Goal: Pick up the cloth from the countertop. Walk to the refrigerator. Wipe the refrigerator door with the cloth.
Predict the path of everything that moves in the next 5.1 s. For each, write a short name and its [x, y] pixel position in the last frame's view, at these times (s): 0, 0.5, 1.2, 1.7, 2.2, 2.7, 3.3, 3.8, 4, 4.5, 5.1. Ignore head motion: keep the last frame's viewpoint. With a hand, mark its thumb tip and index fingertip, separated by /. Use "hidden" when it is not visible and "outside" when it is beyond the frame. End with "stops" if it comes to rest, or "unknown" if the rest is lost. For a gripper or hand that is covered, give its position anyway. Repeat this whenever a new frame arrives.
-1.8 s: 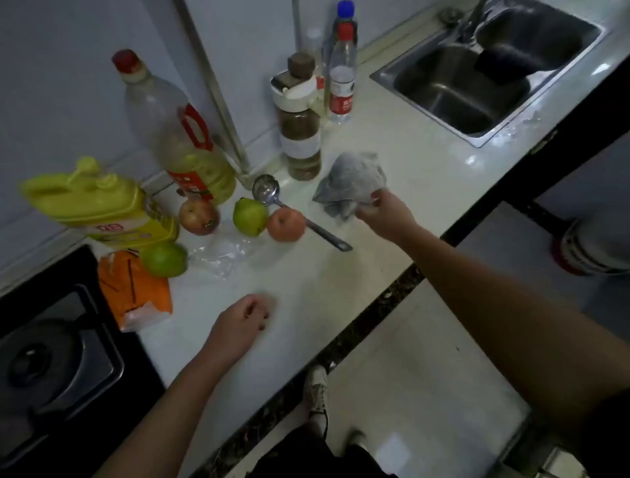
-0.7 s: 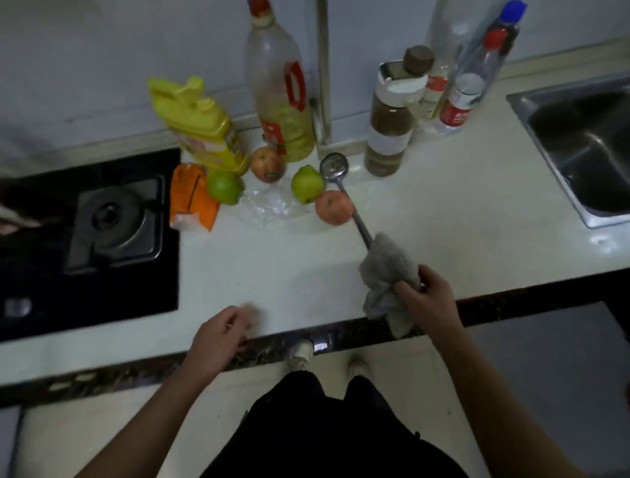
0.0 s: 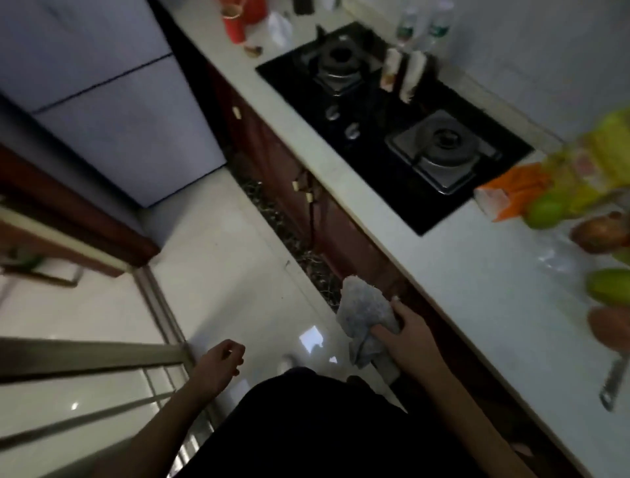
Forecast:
grey cloth: [366, 320] [250, 262] [153, 126] [156, 87] [119, 49] outside outside outside outside outside outside
left hand: [238, 350]/[243, 360] [155, 327]/[159, 336] [106, 263]/[114, 265] [84, 177]/[90, 181] [60, 128]/[66, 128] outside outside outside outside outside outside
right hand: [372, 327]/[377, 318] [260, 264]/[257, 255] [159, 129]/[153, 124] [163, 92]/[160, 82] [126, 54]/[124, 46] outside outside unknown

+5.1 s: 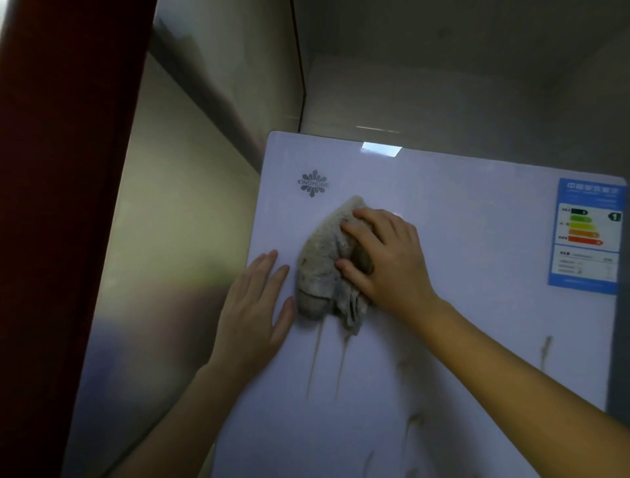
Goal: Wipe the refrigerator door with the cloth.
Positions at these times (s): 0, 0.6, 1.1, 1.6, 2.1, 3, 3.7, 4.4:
grey cloth: [330, 266] [340, 323] [335, 353] [318, 415] [321, 374] [356, 391] [426, 387] [496, 346]
left hand: [287, 296]/[281, 268] [284, 307]/[278, 274] [283, 309]/[277, 279] [279, 345]/[273, 313] [280, 346]/[274, 314] [280, 349]/[274, 315] [295, 354]/[283, 322] [408, 352]/[398, 316]
right hand: [340, 259]/[349, 225] [350, 305]/[349, 276] [349, 330]/[338, 306] [330, 386]/[315, 369] [341, 354]/[332, 327] [379, 370]/[369, 345] [448, 373]/[444, 343] [510, 337]/[509, 300]

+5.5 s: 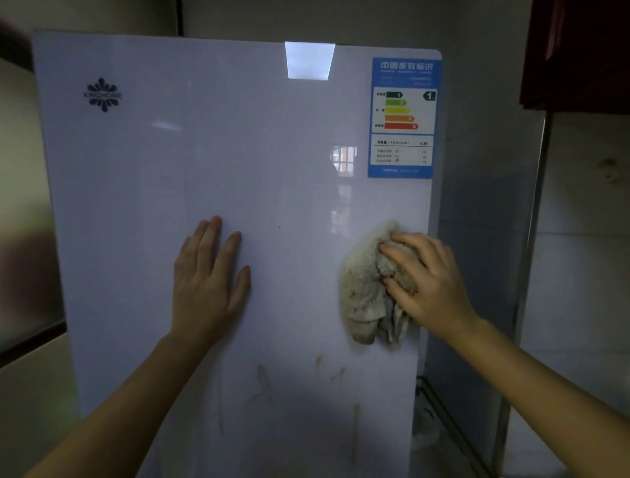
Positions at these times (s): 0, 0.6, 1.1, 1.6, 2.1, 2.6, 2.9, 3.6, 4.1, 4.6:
grey cloth: [375, 286] [362, 281] [310, 281] [277, 257] [276, 325] [345, 292] [372, 376] [254, 326] [186, 388] [171, 394]
left hand: [242, 264]/[228, 230] [243, 266]/[229, 232] [193, 261]/[183, 228] [194, 260]/[184, 228] [199, 265]/[186, 229] [198, 268]/[186, 232] [198, 306]/[185, 270] [131, 359]/[123, 325] [133, 392]/[124, 361] [127, 396]/[116, 365]
right hand: [388, 272]/[386, 243] [376, 266]/[378, 237] [326, 260]/[312, 237] [297, 234]/[292, 209] [291, 302]/[285, 281] [364, 278]/[365, 250] [391, 361]/[393, 336] [276, 307]/[270, 285] [199, 376]/[210, 344] [192, 375]/[184, 356]

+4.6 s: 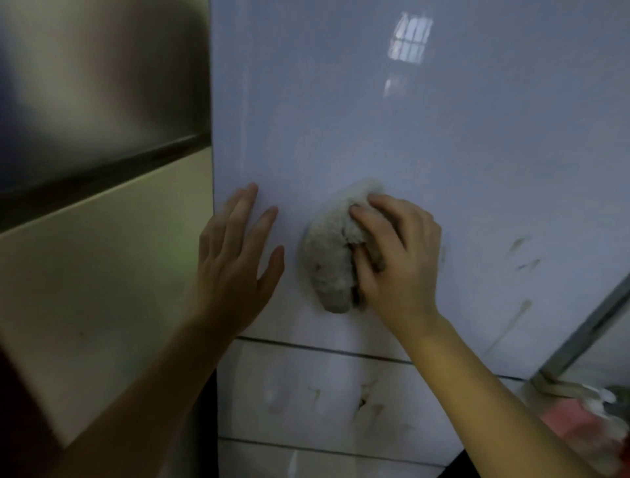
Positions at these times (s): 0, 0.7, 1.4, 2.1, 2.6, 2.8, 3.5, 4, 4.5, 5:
grey cloth: [339, 248] [360, 272] [474, 276] [508, 279] [549, 313] [503, 278] [560, 307] [495, 289] [477, 359] [443, 344]
left hand: [277, 242]/[266, 205] [304, 247]/[291, 207] [365, 242]/[358, 199] [379, 240]/[360, 194] [376, 239]/[360, 194] [374, 240]/[359, 194] [373, 243]/[359, 200] [369, 248]/[360, 202] [370, 286]/[363, 253] [349, 324]/[344, 296]
right hand: [364, 233]/[361, 207] [384, 254]/[377, 230] [495, 265]/[507, 235] [525, 267]/[533, 235] [566, 302]/[575, 273] [520, 267]/[534, 236] [586, 303]/[606, 274] [519, 279]/[535, 252] [492, 352]/[498, 330] [462, 334]/[474, 313]

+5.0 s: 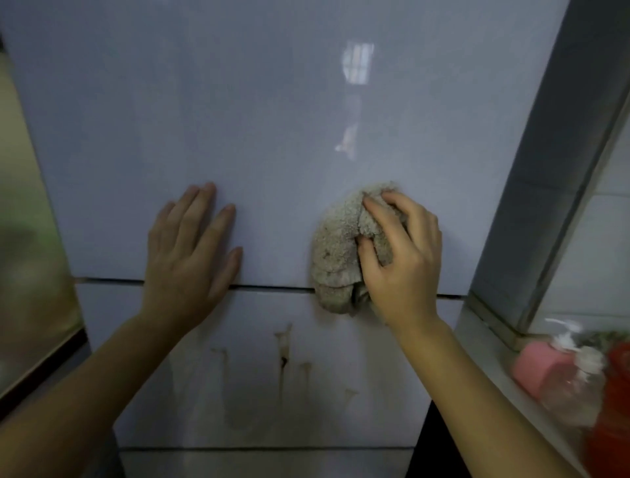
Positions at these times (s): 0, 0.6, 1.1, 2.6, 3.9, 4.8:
grey cloth: [348, 249] [311, 277] [210, 301] [230, 367] [327, 383] [382, 382]
left hand: [233, 240]/[220, 204] [191, 281]/[181, 247] [152, 311]/[144, 272] [149, 373]/[133, 342] [184, 369]/[165, 338] [185, 373]/[164, 339]
right hand: [368, 235]/[372, 200] [324, 270]/[329, 232] [226, 286]/[213, 251] [244, 350]/[239, 326] [337, 368]/[343, 344] [393, 372]/[403, 346]

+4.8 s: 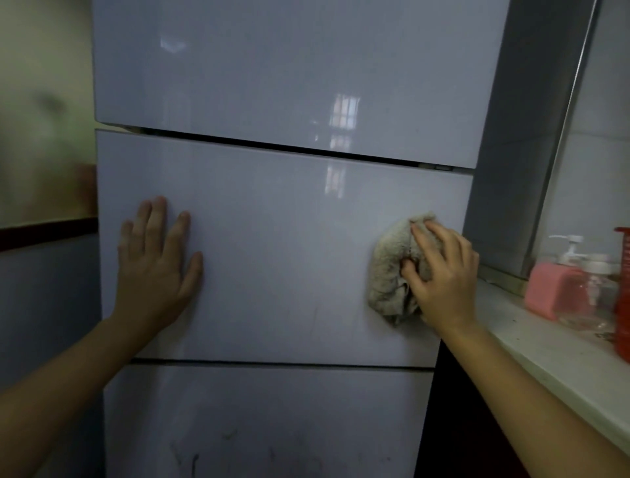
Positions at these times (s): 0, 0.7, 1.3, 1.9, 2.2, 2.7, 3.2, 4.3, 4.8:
grey cloth: [399, 269] [408, 272] [379, 289] [369, 347] [389, 328] [290, 296] [278, 318] [230, 429] [223, 446]
left hand: [195, 250]/[176, 211] [197, 250]/[177, 210] [191, 259]/[174, 217] [190, 267]/[172, 227] [191, 269]/[175, 227] [191, 268]/[174, 227] [150, 328]/[139, 295] [150, 442]/[137, 416] [152, 451]/[133, 424]
right hand: [410, 256]/[419, 223] [420, 258]/[430, 225] [392, 276]/[401, 246] [379, 337]/[383, 307] [402, 320]/[411, 291] [297, 283]/[293, 254] [288, 303]/[283, 274] [241, 416]/[238, 393] [235, 433]/[231, 409]

